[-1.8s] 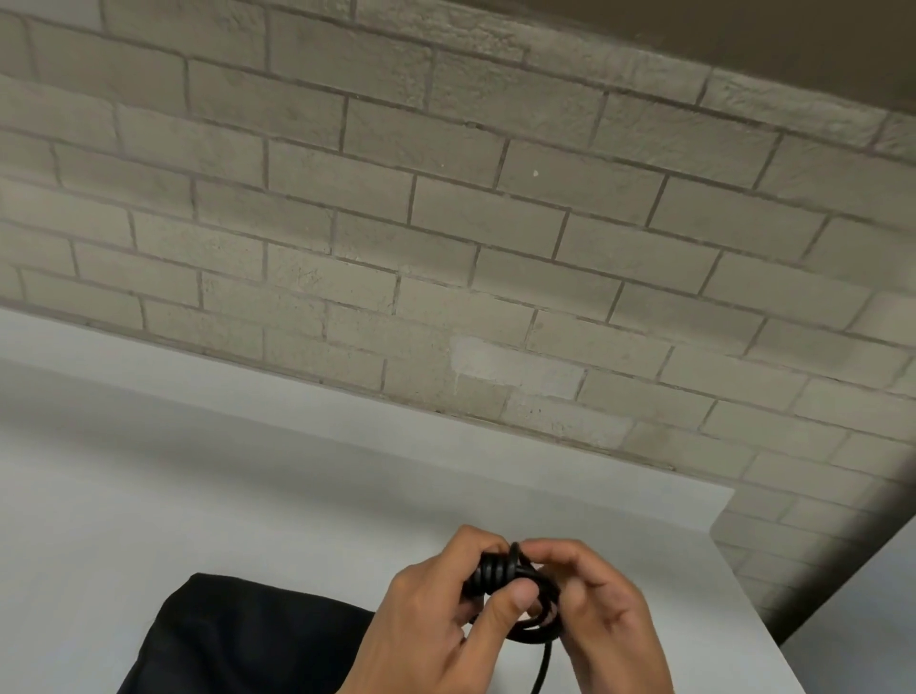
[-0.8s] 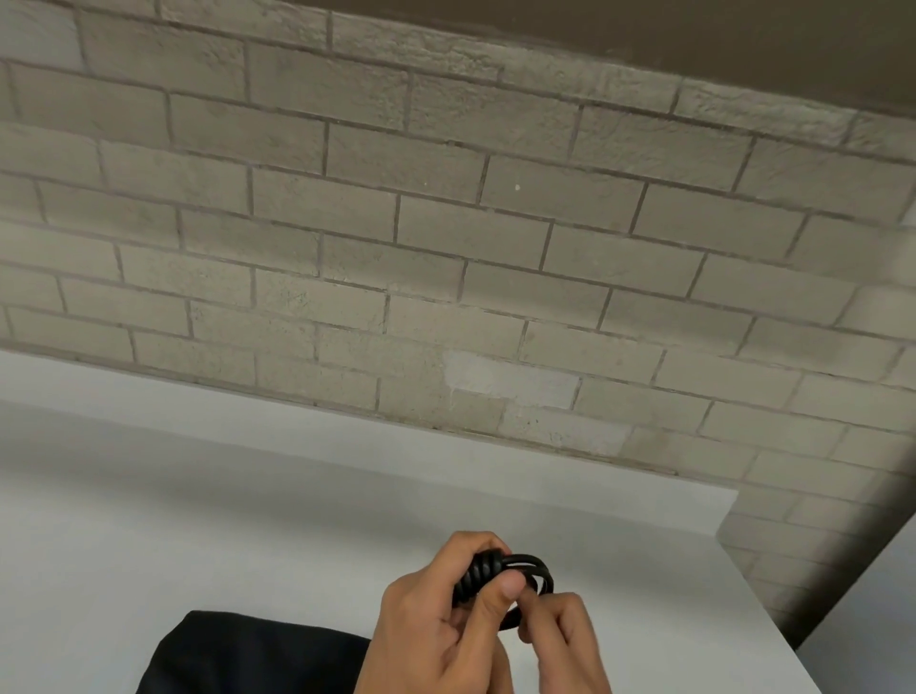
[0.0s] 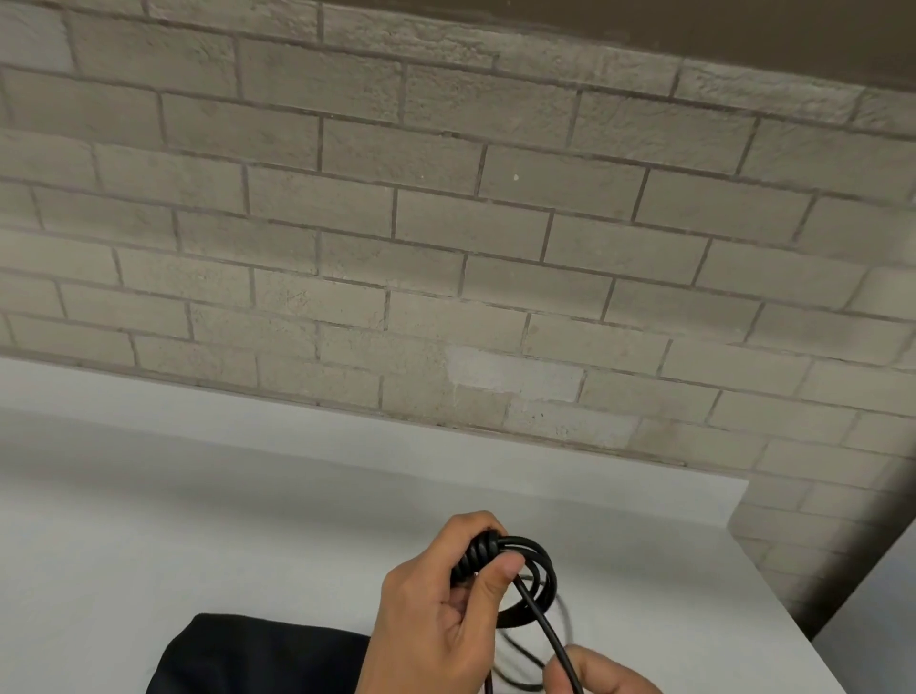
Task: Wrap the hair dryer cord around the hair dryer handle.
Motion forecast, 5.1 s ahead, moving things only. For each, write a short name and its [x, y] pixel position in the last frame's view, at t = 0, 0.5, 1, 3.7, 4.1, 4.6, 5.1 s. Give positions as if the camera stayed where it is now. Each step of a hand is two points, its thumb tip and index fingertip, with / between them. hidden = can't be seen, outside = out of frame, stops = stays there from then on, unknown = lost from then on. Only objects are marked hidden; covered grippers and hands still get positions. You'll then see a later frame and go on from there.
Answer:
black hair dryer with power cord: hidden hidden hidden [477, 549] [481, 552] [490, 547] [496, 570]

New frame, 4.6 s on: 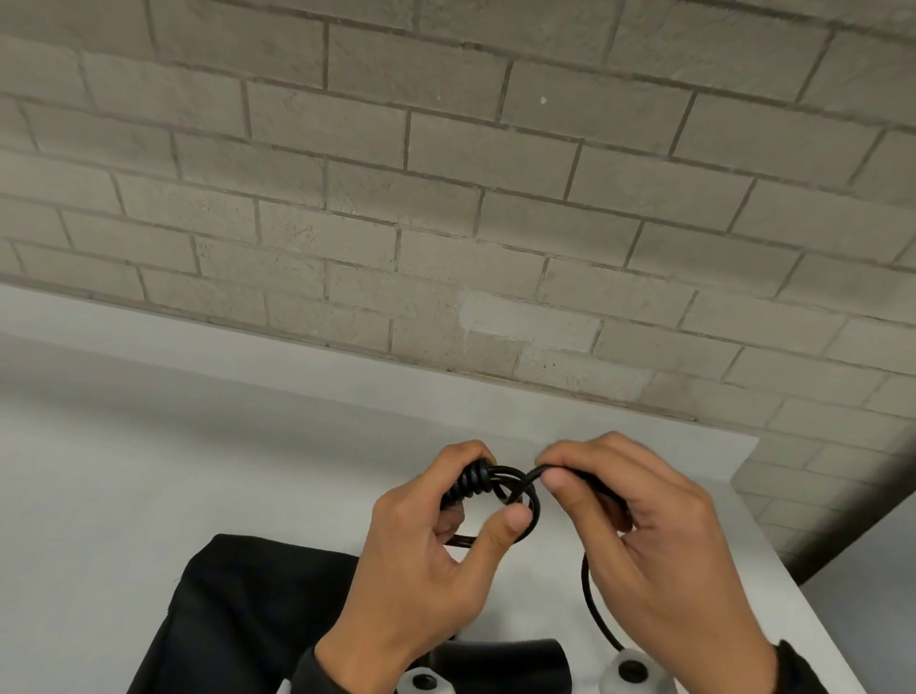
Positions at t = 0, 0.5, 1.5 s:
black hair dryer with power cord: [498, 486] [502, 508] [500, 497]
left hand: [530, 510]/[507, 467] [534, 516]/[523, 493] [522, 509]/[526, 485]
right hand: [546, 482]/[529, 478] [525, 453]/[518, 448] [518, 512]/[499, 518]

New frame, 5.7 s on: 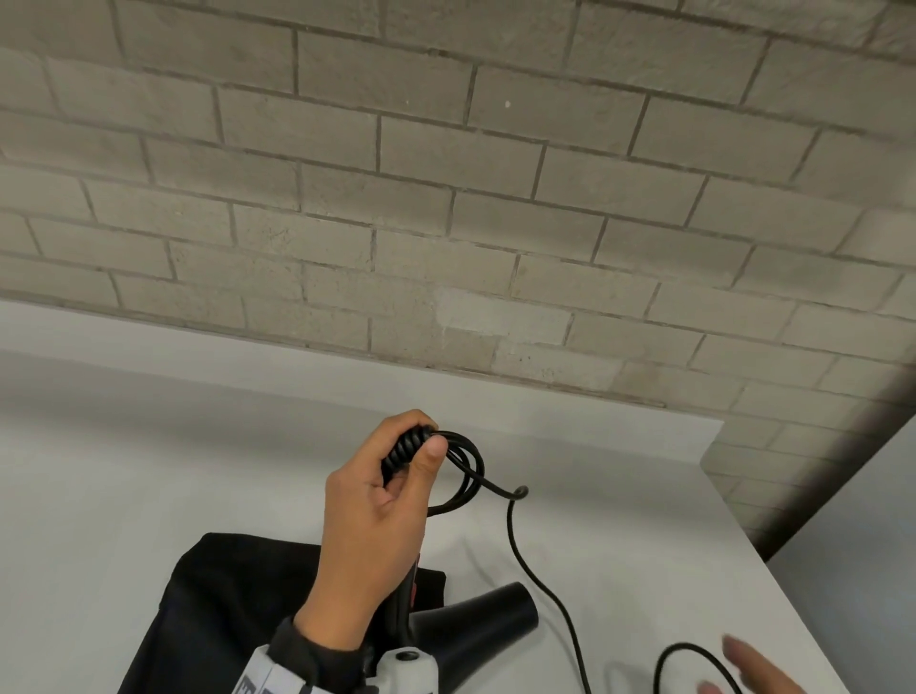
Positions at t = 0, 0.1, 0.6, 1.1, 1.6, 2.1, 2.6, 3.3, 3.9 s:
black hair dryer with power cord: [458, 465] [466, 470] [466, 468] [488, 483] [481, 498] [473, 479] [493, 461] [487, 453] [500, 457]
left hand: [445, 447]/[449, 435] [455, 452]/[461, 441] [456, 453]/[464, 441] [516, 511]/[501, 464] [506, 507]/[500, 485] [493, 491]/[492, 482] [504, 474]/[510, 449] [481, 450]/[486, 436] [495, 460]/[486, 439]

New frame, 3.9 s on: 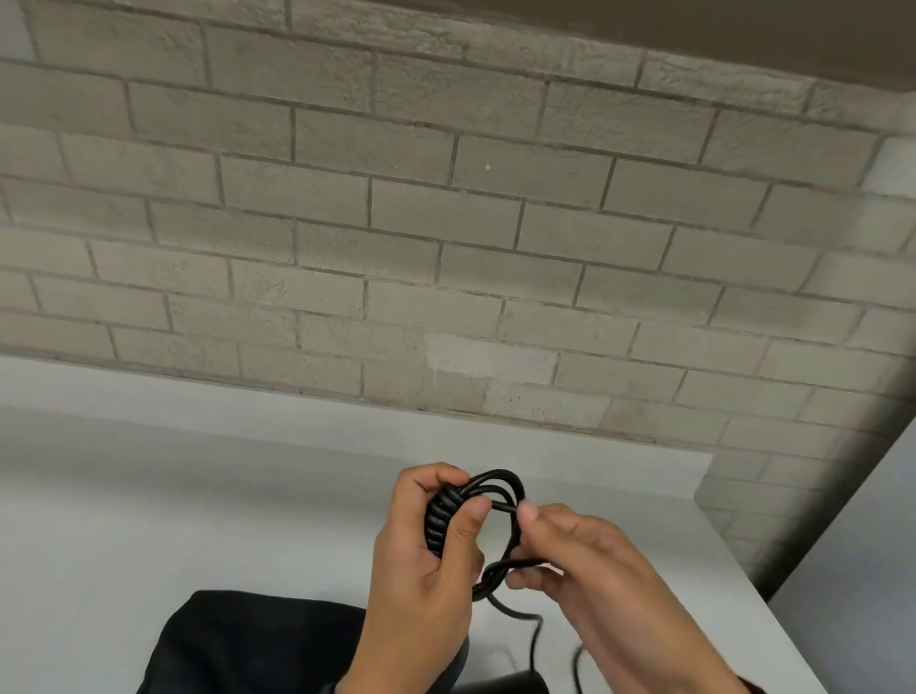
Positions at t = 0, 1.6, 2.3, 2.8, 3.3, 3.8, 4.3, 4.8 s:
black hair dryer with power cord: [487, 507] [490, 509] [493, 523] [513, 525] [508, 519] [514, 530] [510, 515] [527, 523]
left hand: [482, 510]/[473, 489] [454, 481]/[449, 469] [468, 491]/[458, 476] [490, 500]/[484, 487] [484, 496]/[467, 474] [502, 503]/[492, 487] [496, 508]/[482, 478] [532, 530]/[526, 498]
right hand: [515, 521]/[521, 567] [821, 628]/[860, 638] outside/[493, 623] outside outside/[756, 667] [605, 630]/[614, 559] [549, 560]/[536, 545] [529, 462]/[522, 471]

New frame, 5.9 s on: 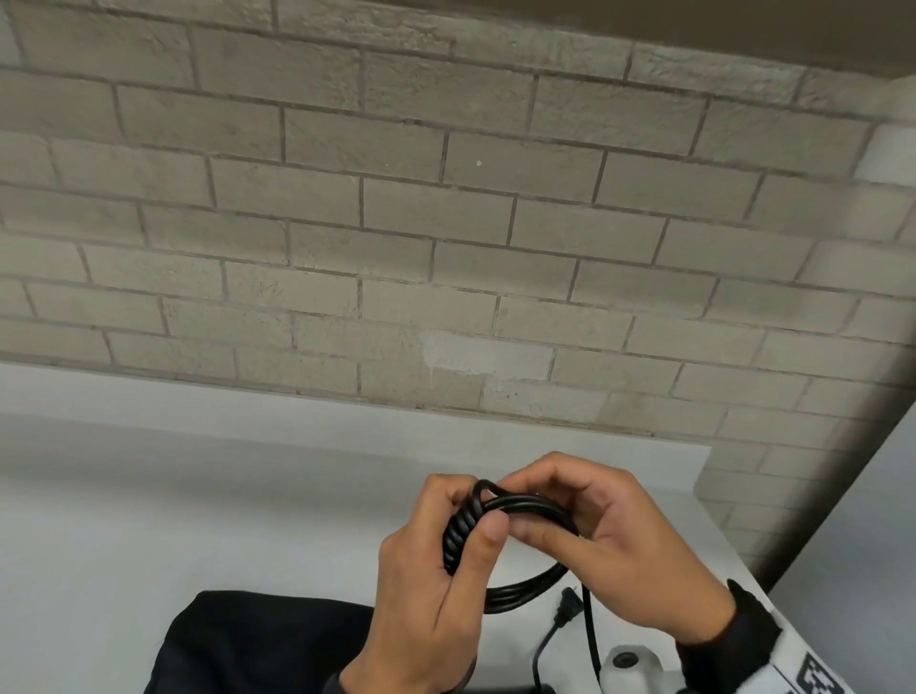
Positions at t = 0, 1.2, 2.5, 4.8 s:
black hair dryer with power cord: [508, 512] [505, 499] [517, 492] hidden
left hand: [508, 532]/[506, 513] [510, 513]/[504, 502] [499, 502]/[497, 473] unknown
right hand: [507, 527]/[499, 497] [496, 517]/[490, 501] [552, 543]/[540, 551] unknown

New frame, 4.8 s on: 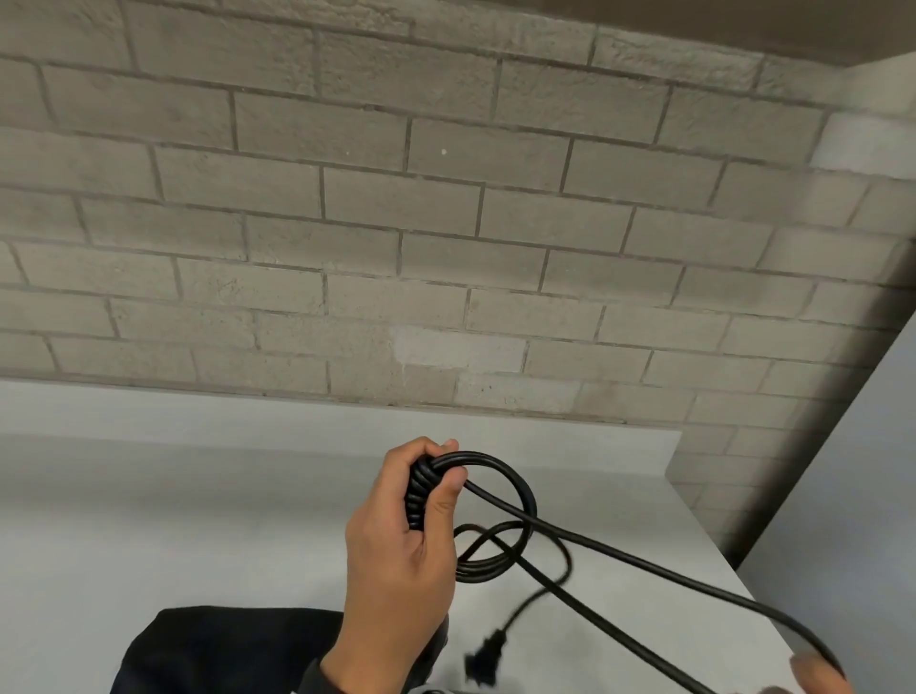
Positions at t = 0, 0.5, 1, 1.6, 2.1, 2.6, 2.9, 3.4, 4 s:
black hair dryer with power cord: hidden hidden hidden [474, 505] [487, 513] [477, 508] [502, 507] [488, 517] [474, 503]

